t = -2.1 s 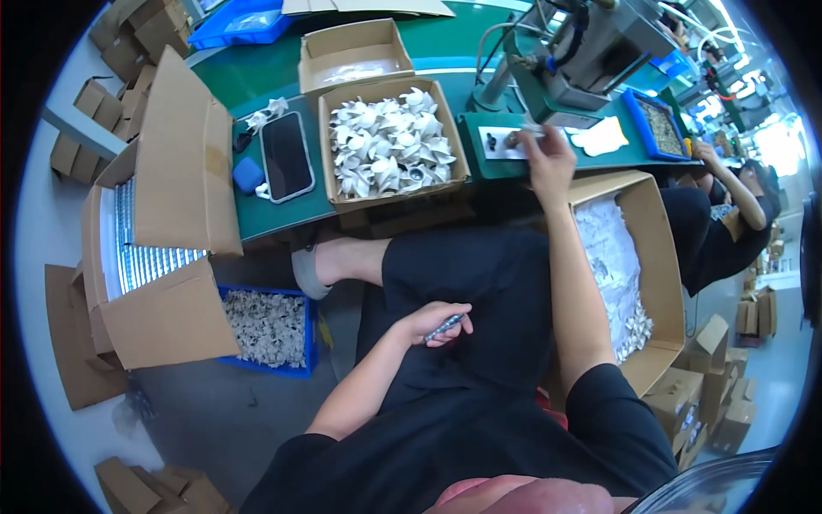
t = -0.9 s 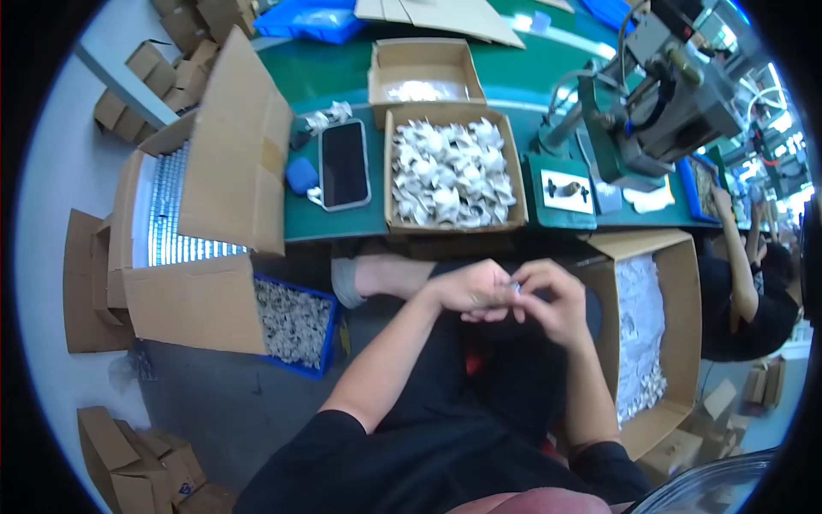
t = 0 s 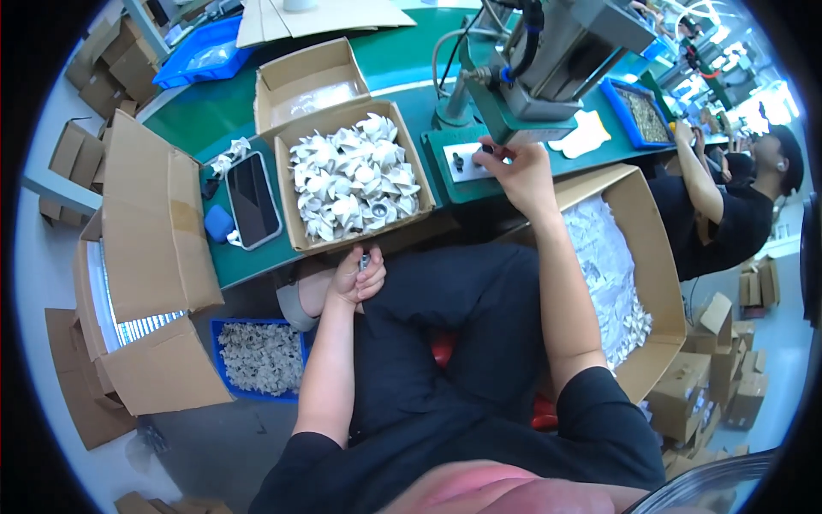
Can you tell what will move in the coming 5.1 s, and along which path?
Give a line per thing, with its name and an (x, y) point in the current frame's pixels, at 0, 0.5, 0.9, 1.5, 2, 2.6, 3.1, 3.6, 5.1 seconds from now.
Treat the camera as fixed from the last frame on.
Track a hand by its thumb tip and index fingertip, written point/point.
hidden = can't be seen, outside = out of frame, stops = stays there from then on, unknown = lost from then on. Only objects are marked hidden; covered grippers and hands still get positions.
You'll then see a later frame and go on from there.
stack of small metal rings: (363, 262) (366, 251) (376, 243) (378, 241) (372, 245) (366, 243) (371, 243) (362, 249) hidden
white plastic impeller: hidden hidden hidden hidden hidden (642, 321) (619, 223) (497, 139) (494, 146)
left hand: (356, 241)/(376, 258) (360, 231)/(370, 248) (376, 227)/(381, 242) (381, 225)/(386, 240) (376, 227)/(382, 242) (371, 227)/(376, 239) (374, 226)/(380, 239) (364, 232)/(371, 246) (364, 216)/(368, 229)
right hand: (481, 152)/(488, 142) (615, 245)/(621, 242) (626, 329)/(637, 317) (646, 326)/(648, 324) (648, 325)/(648, 324) (641, 326)/(638, 323) (628, 224)/(626, 222) (494, 151)/(499, 134) (495, 161)/(502, 145)

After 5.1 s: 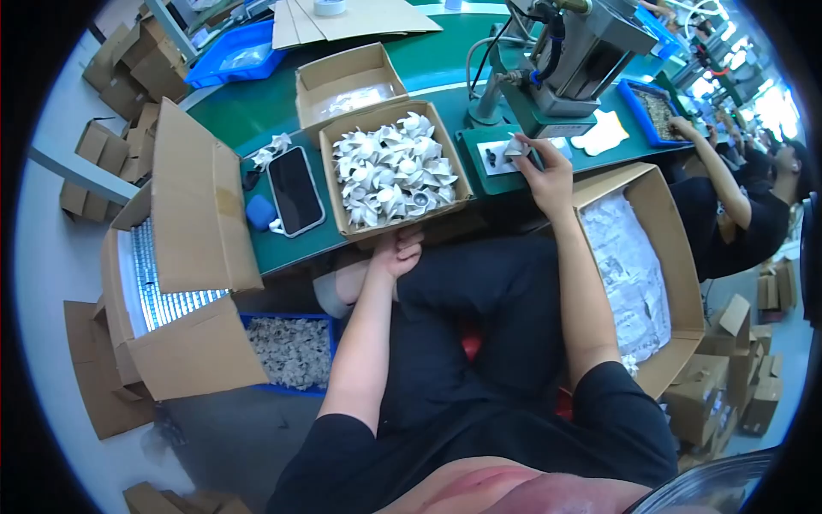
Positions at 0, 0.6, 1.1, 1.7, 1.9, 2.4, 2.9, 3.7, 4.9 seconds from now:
white plastic impeller: (516, 149) (470, 176) hidden hidden hidden hidden hidden hidden hidden
small metal ring: hidden hidden (444, 306) (530, 149) (512, 143) stops
left hand: (395, 216)/(399, 228) (389, 224)/(400, 235) (430, 281)/(456, 276) (460, 309)/(463, 322) (463, 303)/(461, 318) (467, 314)/(462, 320) (481, 327)/(481, 314) (495, 313)/(489, 284) (492, 303)/(485, 281)
right hand: (517, 163)/(523, 148) (463, 173)/(485, 153) (447, 319)/(446, 309) (505, 152)/(516, 138) (490, 149)/(503, 139) (602, 192)/(606, 186) (628, 363)/(629, 357) (639, 340)/(640, 336) (550, 139)/(540, 159)

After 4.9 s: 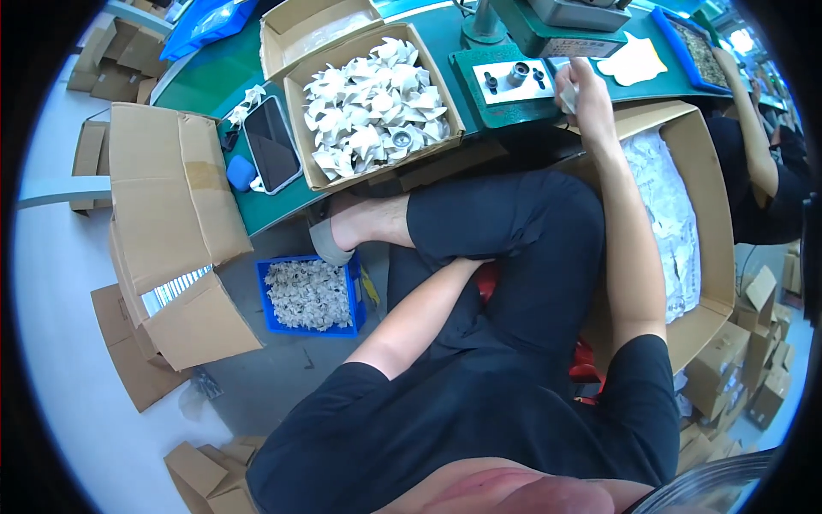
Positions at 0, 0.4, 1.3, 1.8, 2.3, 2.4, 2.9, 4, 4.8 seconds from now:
stack of small metal rings: hidden hidden hidden hidden (465, 285) (463, 288) (443, 298) (463, 274) (471, 280)
white plastic impeller: (568, 95) (541, 74) (524, 64) (531, 69) (502, 103) (454, 125) hidden hidden hidden
small metal ring: hidden hidden hidden hidden hidden hidden (464, 274) (485, 47) hidden
right hand: (574, 61)/(562, 84) (555, 58)/(543, 68) (548, 57)/(551, 71) (524, 79)/(524, 56) (483, 102)/(516, 76) (448, 119)/(478, 88) (462, 282)/(455, 266) (680, 274)/(680, 272) (660, 299)/(669, 293)

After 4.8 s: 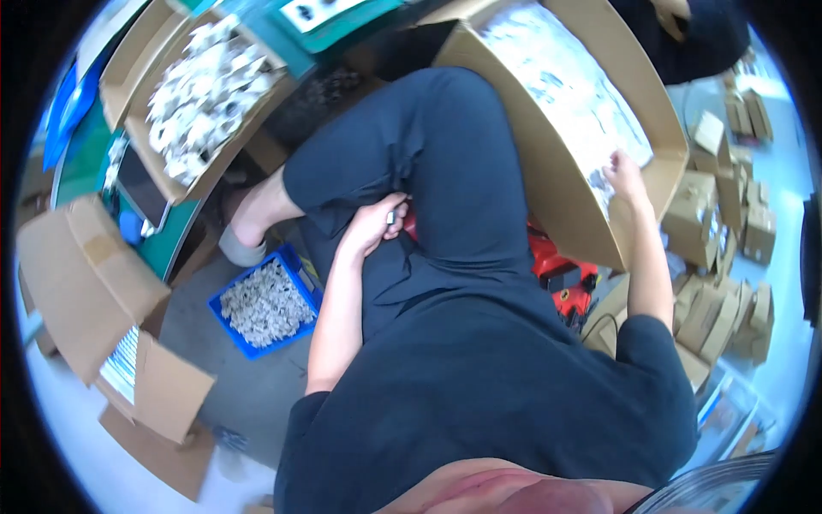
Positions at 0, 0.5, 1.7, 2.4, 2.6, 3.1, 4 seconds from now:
stack of small metal rings: (390, 217) hidden (400, 208) (401, 204) (366, 253) (364, 234) (389, 216)
white plastic impeller: (609, 164) outside outside (228, 71) hidden hidden hidden
small metal ring: hidden hidden hidden hidden (366, 230) outside outside
left hand: (400, 191)/(403, 209) (412, 192)/(410, 211) (407, 190)/(411, 209) (413, 202)/(418, 208) (377, 236)/(383, 187) (369, 228)/(384, 167) (391, 195)/(408, 205)
right hand: (606, 162)/(613, 154) outside outside (248, 82)/(236, 42) (365, 214)/(337, 194) (351, 11)/outside (582, 149)/(580, 131)

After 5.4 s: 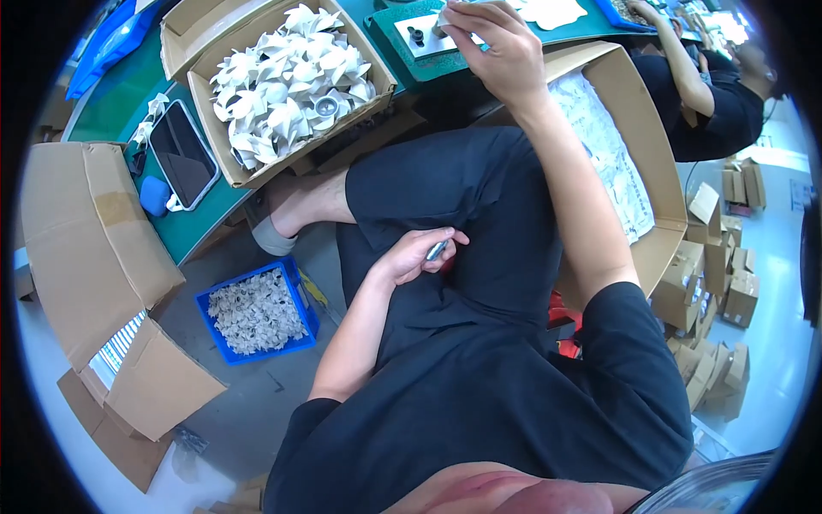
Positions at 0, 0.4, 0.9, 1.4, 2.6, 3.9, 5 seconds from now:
small metal ring: hidden hidden hidden hidden (460, 29) (414, 13) hidden
white plastic impeller: hidden hidden hidden hidden hidden (569, 138) (436, 24)
small metal ring: hidden hidden hidden hidden (449, 270) (428, 252) (440, 256)
left hand: (448, 229)/(463, 243) (444, 231)/(457, 245) (432, 231)/(443, 236) (441, 230)/(455, 236) (455, 261)/(466, 262) (441, 241)/(450, 247) (451, 246)/(459, 253)
right hand: (449, 22)/(450, 8) outside (454, 3)/outside (434, 26)/(447, 5) (456, 29)/(466, 16) (567, 138)/(572, 134) (457, 23)/(450, 12)

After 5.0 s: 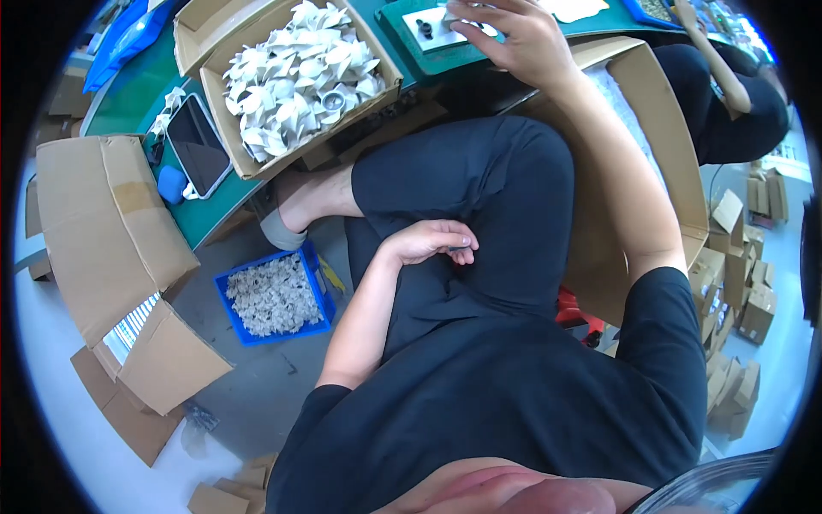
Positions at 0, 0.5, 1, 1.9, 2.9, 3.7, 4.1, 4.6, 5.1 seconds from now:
small metal ring: (457, 248) (454, 241) (458, 247) (415, 219) (461, 5) (464, 9) (464, 9) (464, 9) hidden
white plastic impeller: hidden hidden hidden hidden hidden hidden (616, 197) (487, 3) (473, 9)
left hand: (468, 238)/(475, 246) (464, 230)/(472, 238) (470, 232)/(477, 238) (401, 206)/(413, 192) (459, 233)/(461, 234) (468, 232)/(468, 234) (464, 232)/(465, 234) (473, 229)/(474, 233) (472, 229)/(473, 235)
right hand: (477, 13)/(469, 1) outside (447, 17)/outside (423, 213)/(407, 194) (444, 20)/(450, 5) (590, 217)/(592, 218) (615, 191)/(612, 191) outside outside

